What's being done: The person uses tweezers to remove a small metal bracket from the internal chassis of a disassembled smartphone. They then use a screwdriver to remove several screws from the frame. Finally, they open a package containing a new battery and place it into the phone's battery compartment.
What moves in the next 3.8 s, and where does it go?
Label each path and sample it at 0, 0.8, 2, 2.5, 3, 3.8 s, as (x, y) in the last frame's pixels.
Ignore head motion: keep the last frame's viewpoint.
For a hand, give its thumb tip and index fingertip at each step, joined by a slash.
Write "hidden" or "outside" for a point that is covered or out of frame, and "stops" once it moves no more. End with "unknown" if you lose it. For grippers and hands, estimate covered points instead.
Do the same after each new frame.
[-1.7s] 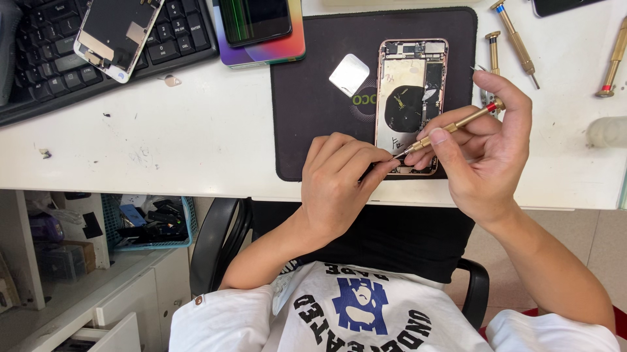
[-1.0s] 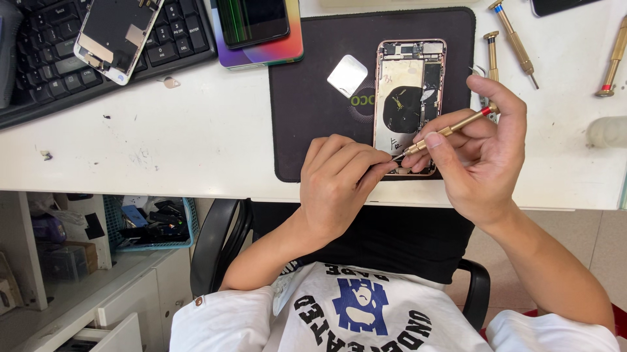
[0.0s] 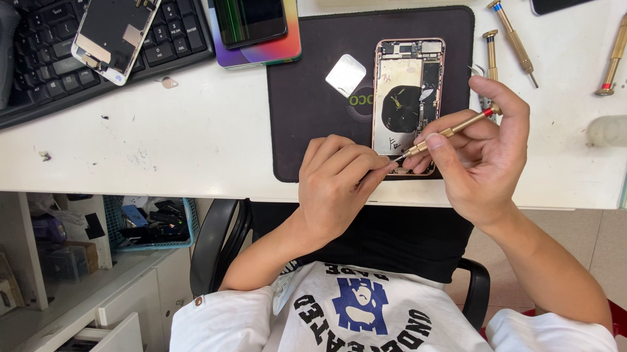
gold screwdriver with red band: (446, 134) (444, 135) (492, 130) (480, 132) (486, 137) (459, 155)
left hand: (391, 165)/(381, 164) (391, 167)/(382, 166) (404, 177)/(396, 158) (411, 184)/(414, 148) (412, 185)/(414, 132) (408, 180)/(408, 149)
right hand: (434, 135)/(474, 88) (432, 137)/(470, 90) (469, 131)/(537, 85) (458, 131)/(515, 96) (463, 136)/(523, 100) (441, 157)/(484, 123)

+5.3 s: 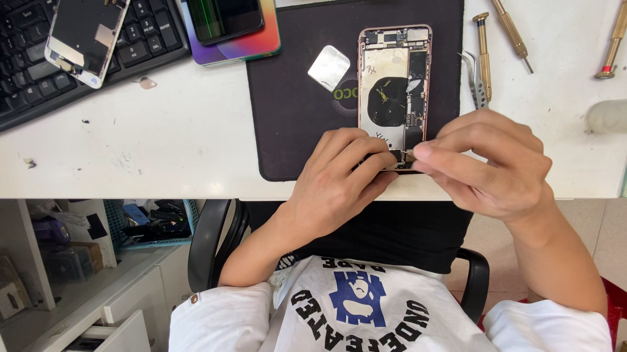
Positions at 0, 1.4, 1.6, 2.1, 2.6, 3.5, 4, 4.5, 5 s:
left hand: (393, 178)/(389, 160) (405, 173)/(406, 128) (404, 176)/(405, 128) (402, 177)/(399, 128) (402, 177)/(402, 126) (399, 178)/(399, 133) (401, 178)/(398, 133) (400, 178)/(397, 135) (399, 180)/(401, 137)
right hand: (408, 159)/(416, 149) (490, 94)/(518, 57) (484, 90)/(497, 63) (428, 134)/(420, 124) (425, 139)/(413, 124) (426, 133)/(421, 124) (422, 138)/(414, 125) (420, 137)/(412, 126) (433, 122)/(426, 109)

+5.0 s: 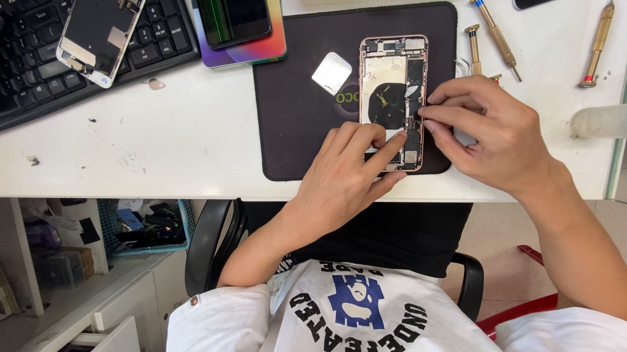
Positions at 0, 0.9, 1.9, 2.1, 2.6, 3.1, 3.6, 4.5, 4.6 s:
left hand: (400, 177)/(402, 134) (378, 118)/(382, 58) (310, 145)/(304, 103) (285, 141)/(278, 101) (338, 155)/(347, 121) (384, 184)/(387, 156) (392, 181)/(393, 158) (382, 154)/(384, 121) (380, 151)/(382, 117)
right hand: (431, 122)/(425, 109) (454, 132)/(467, 107) (474, 115)/(485, 88) (437, 140)/(457, 103) (477, 139)/(497, 108) (475, 153)/(482, 132) (458, 154)/(464, 135) (492, 116)/(509, 82) (503, 112)/(522, 76)

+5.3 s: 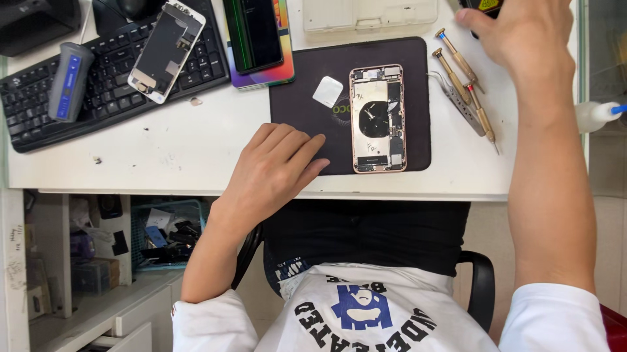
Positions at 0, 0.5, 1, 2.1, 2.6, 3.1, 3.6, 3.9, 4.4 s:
black battery box: (486, 10) (571, 36) (386, 293) (357, 271) (358, 269) (373, 245) (367, 88) (348, 67) (365, 84)
left hand: (326, 165)/(321, 140) (323, 179)/(317, 153) (346, 336)/(396, 297) (359, 304)/(371, 236) (354, 306)/(376, 243) (359, 277)/(395, 215) (359, 134)/(382, 32) (355, 111)/(355, 8) (362, 124)/(384, 25)
right hand: (467, 21)/(499, 1) (514, 81)/(541, 62) (413, 347)/(371, 320) (384, 288)/(374, 234) (391, 273)/(379, 240) (418, 248)/(416, 220) (416, 72)/(403, 48) (397, 72)/(389, 54) (400, 91)/(393, 74)

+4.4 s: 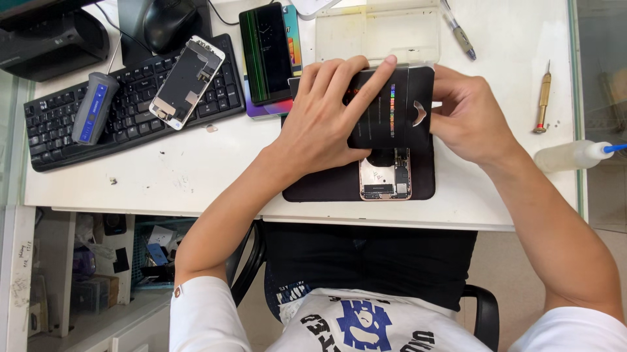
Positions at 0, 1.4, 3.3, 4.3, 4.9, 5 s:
black battery box: (374, 108) (546, 39) (532, 38) stops
clear plastic tray: hidden (514, 147) (494, 136) (454, 145) (368, 196) (352, 206)
clear plastic lid: hidden (508, 143) hidden (528, 26) stops
pink adhesive strip sheet: hidden (497, 160) (487, 122) (435, 120) (375, 136) (381, 113)
black phone battery: hidden hidden (476, 152) (438, 166) (368, 211) (354, 222)
left hand: (370, 144)/(393, 58) (446, 116)/(525, 16) (529, 97)/(578, 38) (414, 130)/(420, 121) (337, 198)/(343, 183) (323, 211)/(329, 196)
right hand: (406, 115)/(400, 99) (547, 161)/(559, 143) (547, 141)/(530, 119) (490, 139)/(496, 100) (387, 147)/(381, 140) (392, 135)/(387, 130)

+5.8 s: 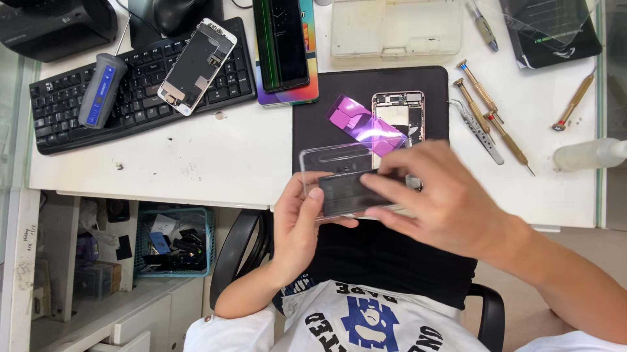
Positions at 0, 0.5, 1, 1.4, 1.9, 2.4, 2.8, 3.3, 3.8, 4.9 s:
clear plastic tray: (351, 182) (345, 180) (209, 153) (246, 124) (242, 134) stops
pink adhesive strip sheet: (367, 126) (367, 126) (367, 126) (367, 126) (380, 133) (359, 136) (345, 139) (335, 138) (317, 133) (317, 133)
black phone battery: (355, 194) (355, 191) (477, 138) (489, 149) (488, 166) (475, 164) (445, 157) (419, 137) (392, 160) (388, 154)
left hand: (315, 190)/(330, 178) (333, 208)/(334, 200) (157, 148)/(177, 148) (252, 151)/(222, 114) (342, 130)/(375, 100) (340, 151)/(355, 122) (321, 159)/(333, 125) (318, 153)/(317, 119) (356, 146)/(361, 130) (381, 199)/(395, 109)
right hand: (376, 210)/(371, 177) (364, 236)/(345, 199) (513, 123)/(511, 85) (528, 145)/(508, 123) (525, 162)/(510, 140) (511, 158)/(497, 135) (482, 149)/(475, 118) (455, 135)/(439, 109) (412, 181)/(413, 161) (401, 201)/(402, 178)

